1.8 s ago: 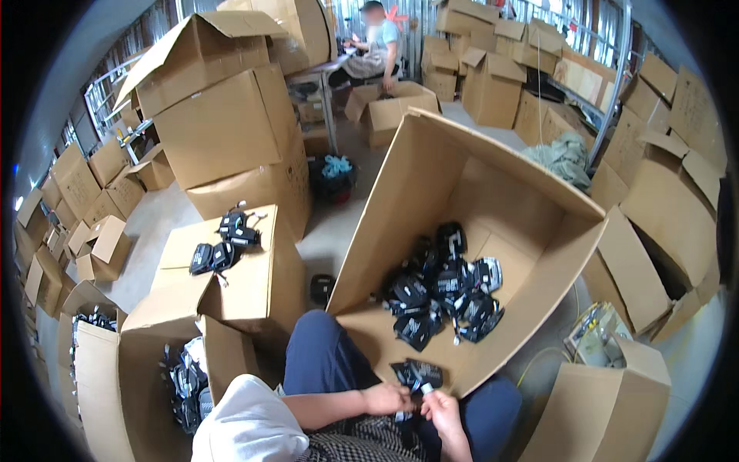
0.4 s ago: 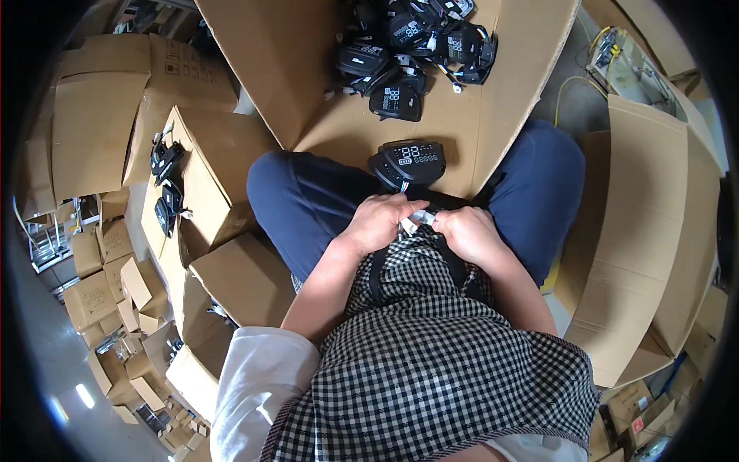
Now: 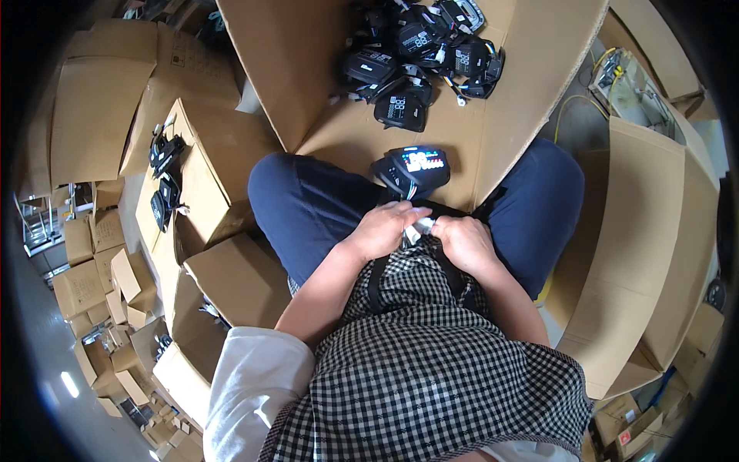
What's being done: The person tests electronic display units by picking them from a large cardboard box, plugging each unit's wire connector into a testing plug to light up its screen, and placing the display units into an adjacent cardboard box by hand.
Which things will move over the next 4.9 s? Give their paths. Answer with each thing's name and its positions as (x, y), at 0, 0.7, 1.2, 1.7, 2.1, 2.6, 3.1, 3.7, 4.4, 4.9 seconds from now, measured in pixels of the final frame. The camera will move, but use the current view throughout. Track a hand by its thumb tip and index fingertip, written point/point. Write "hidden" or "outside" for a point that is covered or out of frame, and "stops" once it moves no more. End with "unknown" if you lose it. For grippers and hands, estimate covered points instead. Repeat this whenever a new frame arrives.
white testing plug: (425, 225) (422, 219) (425, 224) (440, 221) (448, 234) (440, 256) (436, 227) (433, 195) (419, 238) (430, 221)
bunch of black display units: (413, 170) (408, 164) (406, 167) (388, 152) (134, 299) hidden hidden hidden hidden hidden
black display unit: hidden hidden hidden hidden hidden hidden hidden (404, 66) (410, 144) (426, 165)
left hand: (404, 229)/(428, 211) (407, 221)/(426, 196) (411, 223)/(426, 204) (401, 193)/(406, 180) (135, 321)/(125, 320) (204, 347)/(187, 344) (323, 136)/(312, 116) (393, 69)/(388, 67) (373, 150)/(385, 152) (424, 221)/(441, 204)
right hand: (437, 231)/(441, 233) (439, 231)/(443, 236) (438, 234)/(440, 236) (442, 230)/(449, 235) (449, 238)/(455, 241) (444, 269)/(452, 267) (442, 237)/(452, 243) (437, 204)/(444, 210) (433, 219)/(420, 229) (446, 188)/(436, 200)

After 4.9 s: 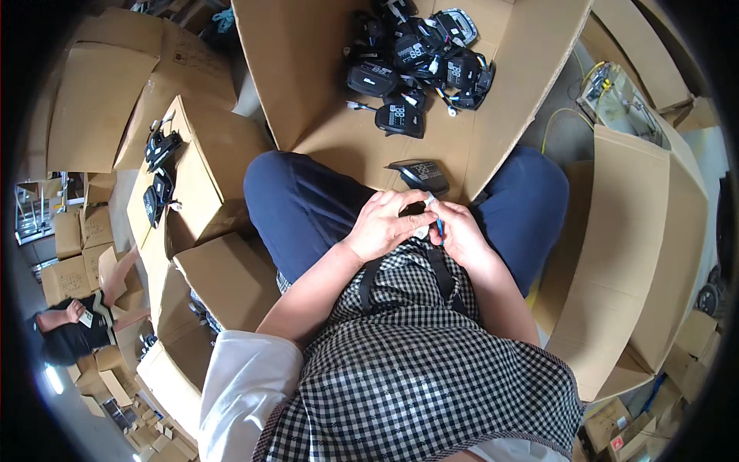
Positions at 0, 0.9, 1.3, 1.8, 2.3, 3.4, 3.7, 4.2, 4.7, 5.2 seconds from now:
white testing plug: (423, 230) (419, 235) (449, 156) (406, 130) (434, 213) (423, 233) (414, 225) (409, 93) (402, 116) (434, 214)
black display unit: (421, 176) (394, 184) (380, 183) (361, 163) (361, 172) (373, 177) (366, 174) (352, 136) (346, 145) (361, 173)
black display unit: (401, 117) (401, 117) (401, 117) (405, 111) (417, 189) (418, 172) (413, 173) (393, 143) (387, 152) (406, 175)
black display unit: hidden hidden hidden hidden (417, 98) (417, 98) (417, 98) (417, 98) (375, 105) (427, 168)
left hand: (418, 230)/(436, 215) (412, 239)/(420, 226) (387, 204)/(378, 204) (384, 184)/(377, 179) (330, 170)/(339, 158) (410, 233)/(417, 220) (402, 225)/(403, 214) (396, 176)/(390, 173) (390, 177)/(386, 174) (421, 228)/(434, 200)
right hand: (439, 198)/(429, 210) (429, 235)/(432, 249) (438, 163)/(433, 173) (409, 133)/(412, 131) (442, 211)/(440, 194) (425, 227)/(427, 244) (424, 218)/(424, 235) (407, 96)/(410, 95) (405, 122)/(411, 125) (436, 221)/(433, 219)

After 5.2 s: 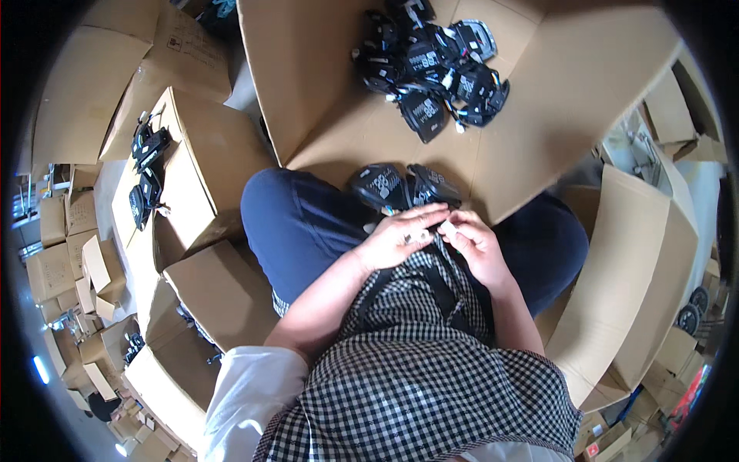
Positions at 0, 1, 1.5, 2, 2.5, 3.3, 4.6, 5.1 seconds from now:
white testing plug: (447, 229) (432, 255) (437, 212) (433, 259) (402, 222) (383, 195) (398, 246) (406, 240)
black display unit: (379, 186) (382, 184) (135, 206) (210, 377) hidden hidden hidden hidden
black display unit: (418, 191) (247, 221) (165, 240) (211, 401) hidden hidden hidden hidden
black display unit: (436, 185) (434, 196) (185, 224) (226, 382) hidden hidden hidden hidden
black display unit: hidden hidden hidden hidden hidden (428, 71) (394, 144) (394, 139)
left hand: (434, 242)/(447, 216) (421, 255)/(425, 248) (88, 321)/(94, 291) (177, 343)/(170, 345) (329, 113)/(321, 96) (420, 76)/(433, 68) (363, 214)/(361, 202) (371, 188)/(368, 178)
right hand: (450, 236)/(446, 233) (451, 259)/(450, 259) (445, 222)/(447, 222) (441, 264)/(448, 262) (424, 230)/(421, 228) (399, 200)/(399, 203) (416, 258)/(413, 255) (420, 246)/(421, 244)

